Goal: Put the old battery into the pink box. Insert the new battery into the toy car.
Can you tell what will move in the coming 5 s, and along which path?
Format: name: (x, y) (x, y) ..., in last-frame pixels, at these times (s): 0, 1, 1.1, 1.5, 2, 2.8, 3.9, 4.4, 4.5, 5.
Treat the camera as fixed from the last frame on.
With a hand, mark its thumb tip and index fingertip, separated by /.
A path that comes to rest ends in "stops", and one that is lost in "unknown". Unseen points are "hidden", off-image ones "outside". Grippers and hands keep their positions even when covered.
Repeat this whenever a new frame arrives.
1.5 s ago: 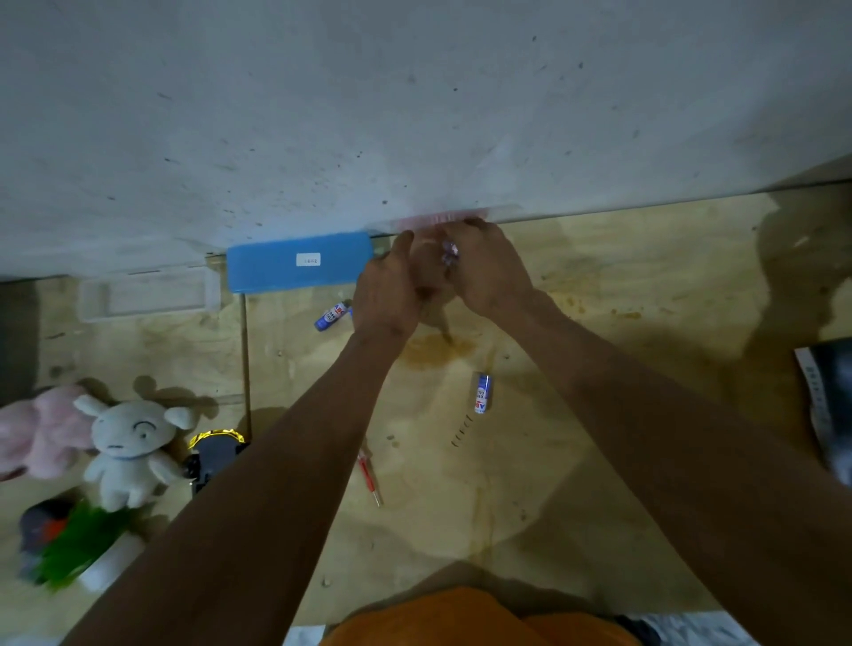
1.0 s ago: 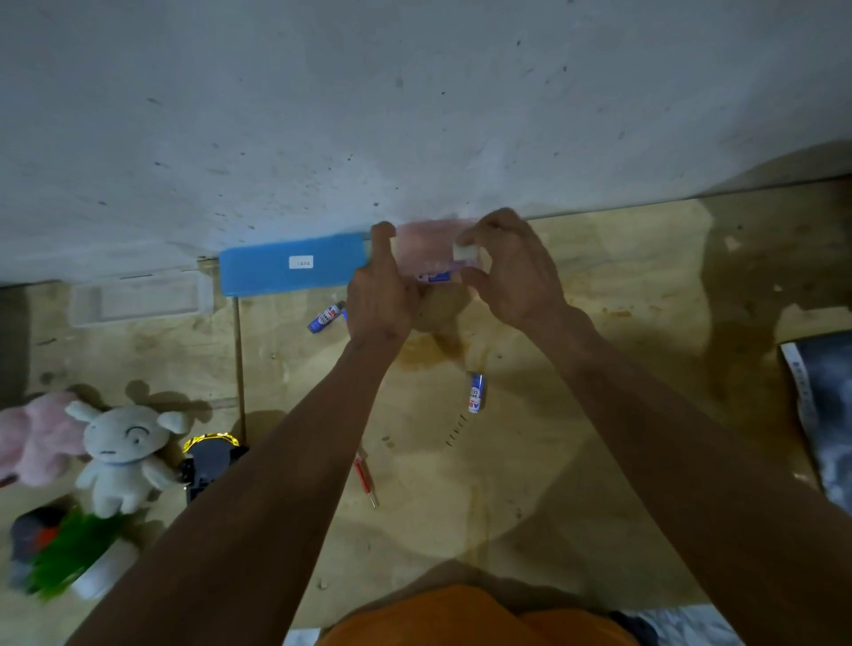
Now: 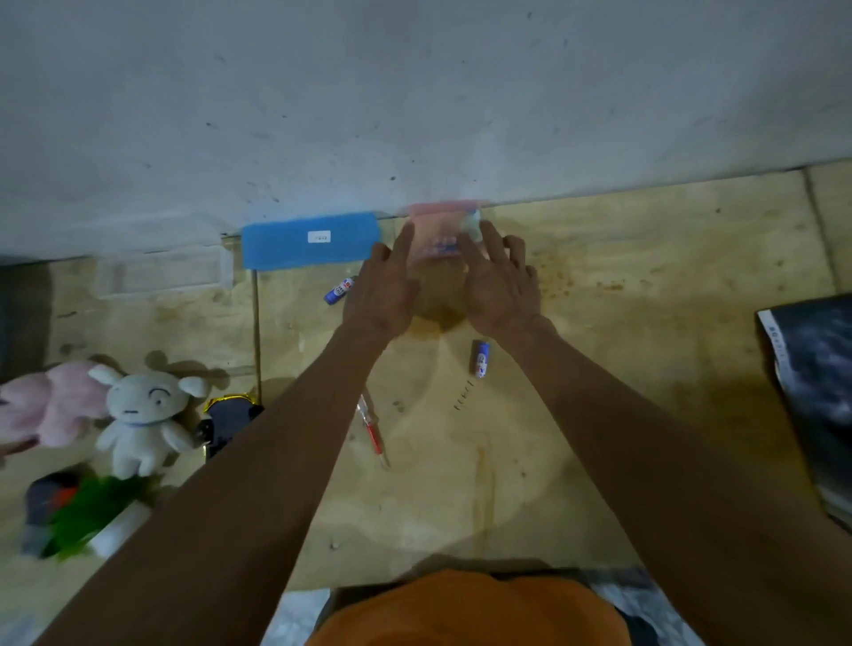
yellow toy car with black underside: (229, 420) (221, 445) (224, 444) (227, 446) (214, 451) (241, 533) (209, 561) (187, 550) (180, 550) (184, 556)
blue AA battery: (339, 289) (339, 289) (333, 290) (327, 308) (343, 316) (306, 536) (272, 488) (210, 494) (198, 491) (194, 505)
blue AA battery: hidden hidden hidden hidden hidden (312, 594) (309, 529) hidden hidden hidden
blue AA battery: (482, 358) hidden hidden hidden hidden (331, 625) (340, 526) (279, 541) (276, 540) (279, 519)
left hand: (418, 276)/(407, 222) (269, 453)/(207, 413) (271, 457)/(203, 414) (270, 460)/(207, 416) (252, 472)/(195, 417) (277, 538)/(207, 445) (270, 580)/(150, 461) (237, 575)/(132, 450) (232, 578)/(128, 449) (231, 586)/(146, 463)
right hand: (467, 287)/(464, 235) (368, 318)/(342, 279) (351, 314)/(330, 286) (313, 313)/(335, 301) (304, 309)/(325, 317) (278, 526)/(259, 517) (264, 507)/(291, 489) (197, 517)/(230, 510) (195, 514)/(225, 508) (182, 519)/(247, 522)

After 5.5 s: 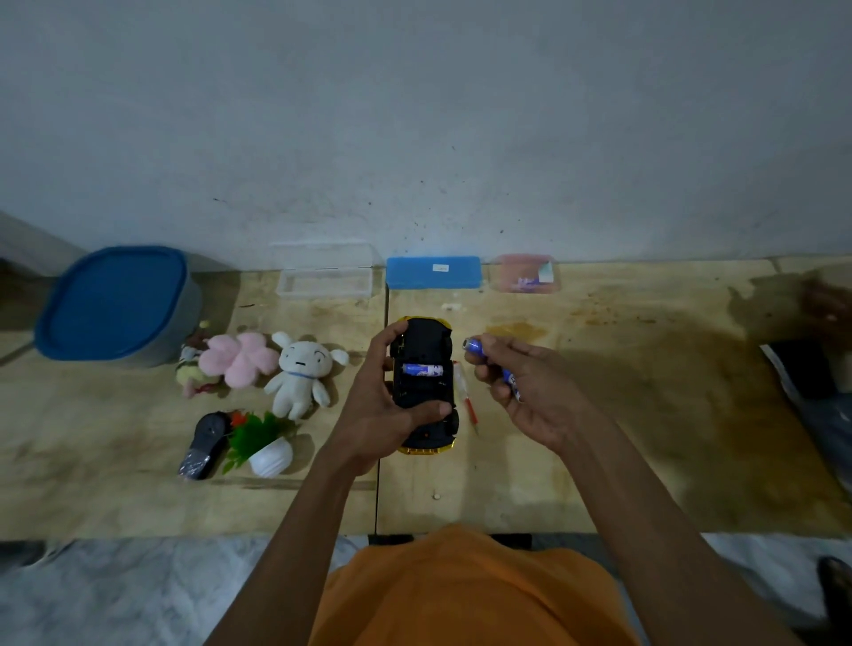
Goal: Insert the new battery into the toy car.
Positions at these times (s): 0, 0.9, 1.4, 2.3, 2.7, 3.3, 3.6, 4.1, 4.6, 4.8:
yellow toy car with black underside: (425, 385) (429, 382) (423, 381) (421, 387) (421, 385) (416, 382) (411, 383) (379, 398) (365, 419) (368, 415)
blue AA battery: (422, 370) (419, 365) (408, 363) (418, 370) (414, 367) (412, 365) (407, 367) (373, 384) (364, 403) (368, 400)
blue AA battery: (475, 348) (431, 360) (407, 375) (418, 381) (418, 379) (413, 377) (408, 379) (373, 395) (364, 415) (369, 410)
blue AA battery: (511, 384) (473, 352) (474, 359) (475, 371) (454, 362) (412, 387) (403, 392) (371, 409) (363, 425) (368, 420)
left hand: (448, 411)/(413, 325) (451, 408)/(417, 323) (444, 409)/(412, 323) (441, 420)/(408, 335) (439, 424)/(407, 331) (434, 424)/(401, 332) (425, 429)/(394, 334) (389, 444)/(369, 348) (372, 461)/(362, 371) (379, 454)/(362, 368)
right hand: (481, 341)/(470, 346) (428, 355)/(424, 336) (411, 378)/(408, 374) (454, 347)/(454, 336) (451, 362)/(447, 356) (424, 377)/(438, 374) (411, 388)/(429, 387) (378, 399)/(389, 381) (427, 405)/(425, 405) (450, 385)/(450, 387)

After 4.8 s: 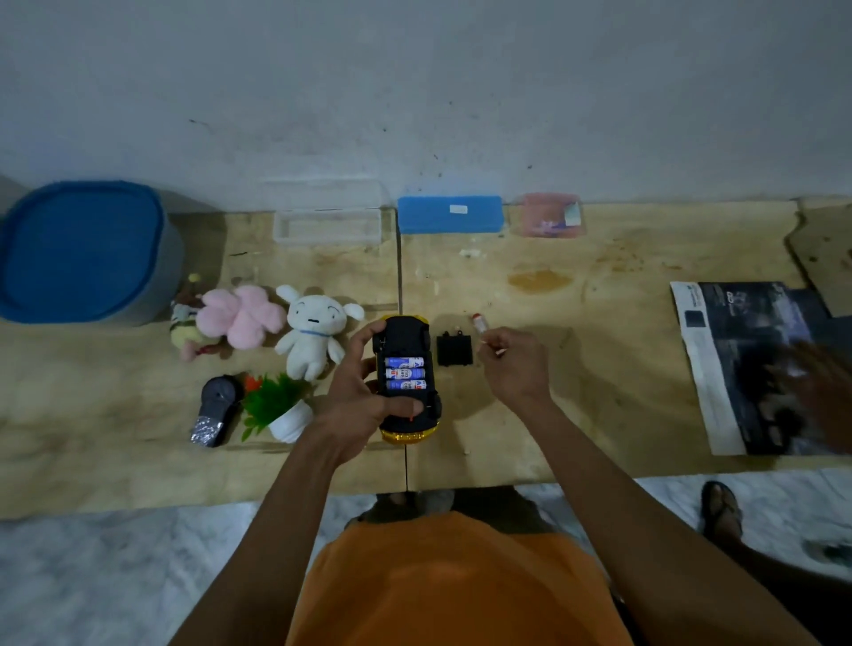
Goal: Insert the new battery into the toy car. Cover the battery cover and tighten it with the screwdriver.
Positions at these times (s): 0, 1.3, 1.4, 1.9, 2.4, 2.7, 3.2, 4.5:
yellow toy car with black underside: (406, 378) (443, 359) (446, 365) (473, 366) (493, 361) (494, 355) (481, 344) (423, 353)
blue AA battery: (405, 362) (443, 342) (446, 348) hidden hidden hidden hidden hidden
blue AA battery: (406, 373) (443, 353) (444, 359) hidden hidden hidden hidden hidden
blue AA battery: (406, 384) (441, 365) (444, 371) (471, 382) hidden hidden hidden hidden
black battery cover: (454, 349) (481, 304) (472, 329) (470, 355) (489, 354) (489, 349) (480, 338) (424, 347)
left hand: (422, 419)/(394, 327) (453, 403)/(438, 303) (455, 411)/(441, 305) (487, 420)/(459, 305) (505, 413)/(474, 302) (507, 403)/(476, 296) (496, 392)/(466, 284) (439, 393)/(431, 292)
right hand: (483, 340)/(480, 342) (499, 289)/(499, 284) (490, 308)/(490, 304) (489, 333)/(487, 327) (497, 332)/(497, 316) (493, 332)/(497, 322) (497, 335)/(492, 312) (454, 324)/(438, 311)

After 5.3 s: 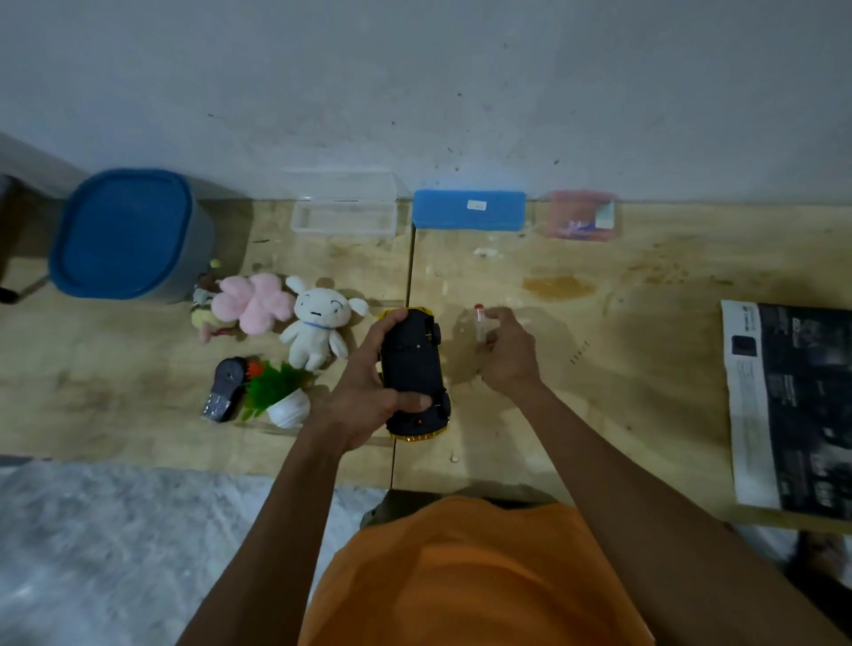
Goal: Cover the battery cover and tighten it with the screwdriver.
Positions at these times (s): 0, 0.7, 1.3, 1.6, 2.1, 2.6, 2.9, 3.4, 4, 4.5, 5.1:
yellow toy car with black underside: (414, 374) (389, 363) (380, 368) (386, 370) (393, 377) (392, 379) (391, 380) (387, 378) (369, 386) (361, 402) (417, 357)
black battery cover: (413, 369) (389, 357) (380, 363) (386, 365) (393, 372) (392, 373) (391, 375) (387, 373) (368, 381) (360, 397) hidden
red and clear screwdriver: (481, 326) (434, 293) (425, 303) (433, 306) (410, 321) (407, 321) (399, 324) (390, 321) (363, 326) (375, 341) (533, 353)
left hand: (431, 409)/(414, 315) (396, 405)/(407, 299) (386, 410)/(396, 302) (391, 414)/(404, 305) (402, 419)/(410, 310) (402, 423)/(408, 312) (399, 423)/(406, 314) (395, 423)/(401, 315) (373, 429)/(382, 321) (366, 436)/(371, 334) (413, 332)/(403, 298)
right hand: (484, 349)/(485, 316) (435, 292)/(474, 228) (426, 300)/(469, 238) (432, 303)/(476, 241) (420, 311)/(441, 248) (424, 297)/(440, 253) (417, 301)/(429, 258) (402, 303)/(419, 259) (379, 306)/(397, 264) (390, 327)/(421, 281) (543, 336)/(579, 298)

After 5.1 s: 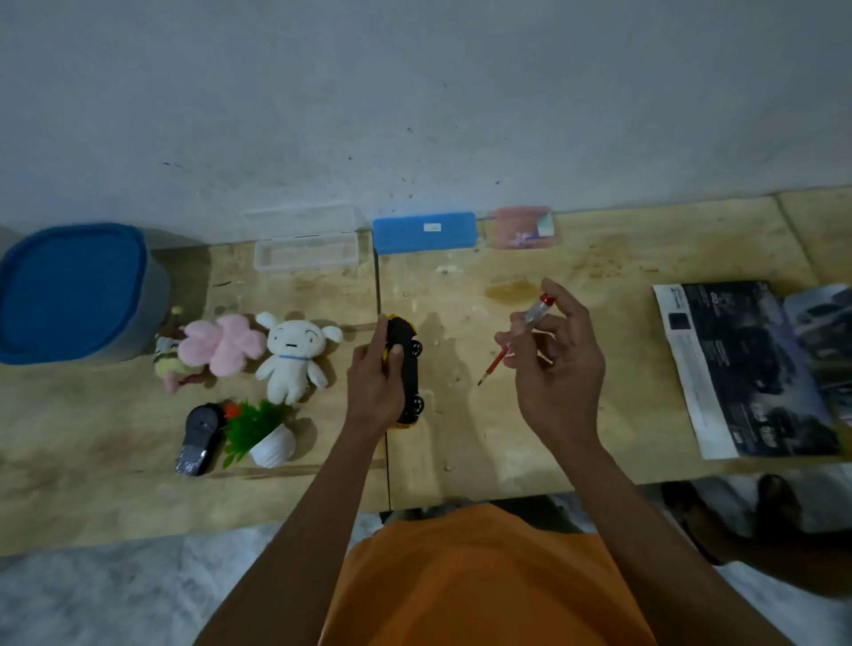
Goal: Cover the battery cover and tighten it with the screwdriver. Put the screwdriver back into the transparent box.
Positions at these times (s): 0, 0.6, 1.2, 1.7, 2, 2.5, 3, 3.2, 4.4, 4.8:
yellow toy car with black underside: (402, 370) (418, 350) (436, 359) (434, 359) (437, 361) (468, 369) stops
red and clear screwdriver: (518, 336) (556, 334) (565, 332) (563, 326) (554, 323) (434, 281) (287, 241) (293, 251) hidden hidden
left hand: (396, 346)/(381, 316) (425, 360)/(412, 313) (462, 353)/(450, 323) (461, 359)/(446, 326) (469, 347)/(449, 327) (378, 307)/(365, 289) (264, 258)/(243, 239) (281, 268)/(262, 251) (277, 253)/(275, 242) (274, 249)/(276, 243)
right hand: (523, 320)/(547, 283) (557, 323)/(571, 286) (563, 321)/(572, 285) (560, 314)/(571, 276) (551, 308)/(559, 272) (424, 278)/(425, 266) (296, 246)/(291, 238) (307, 256)/(300, 248) (323, 254)/(324, 244) (323, 256)/(322, 247)

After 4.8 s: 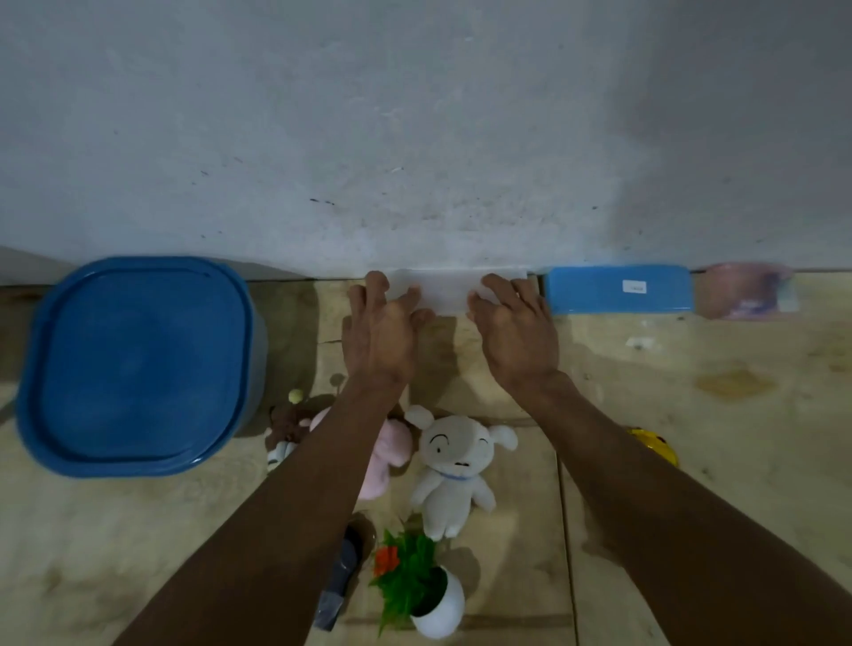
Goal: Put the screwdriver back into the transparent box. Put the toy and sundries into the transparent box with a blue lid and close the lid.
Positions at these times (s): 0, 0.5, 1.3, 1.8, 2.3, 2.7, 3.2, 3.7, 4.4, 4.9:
large blue container lid: (136, 366) (136, 366) (136, 366) (154, 363) (158, 357) (156, 354) (140, 354) (85, 534) (155, 592) (141, 602)
left hand: (419, 306)/(414, 290) (385, 421)/(370, 378) (49, 537)/(3, 495) (93, 408)/(35, 362) (97, 419)/(38, 361) (83, 408)/(24, 365) (86, 413)/(17, 370) (29, 638)/outside outside/(24, 607) outside/(24, 600)
right hand: (482, 316)/(478, 300) (480, 416)/(471, 371) (210, 510)/(211, 468) (207, 414)/(235, 367) (201, 409)/(245, 359) (196, 406)/(261, 368) (174, 401)/(237, 370) (130, 595)/(207, 514) (194, 636)/(245, 578) outside/(239, 587)

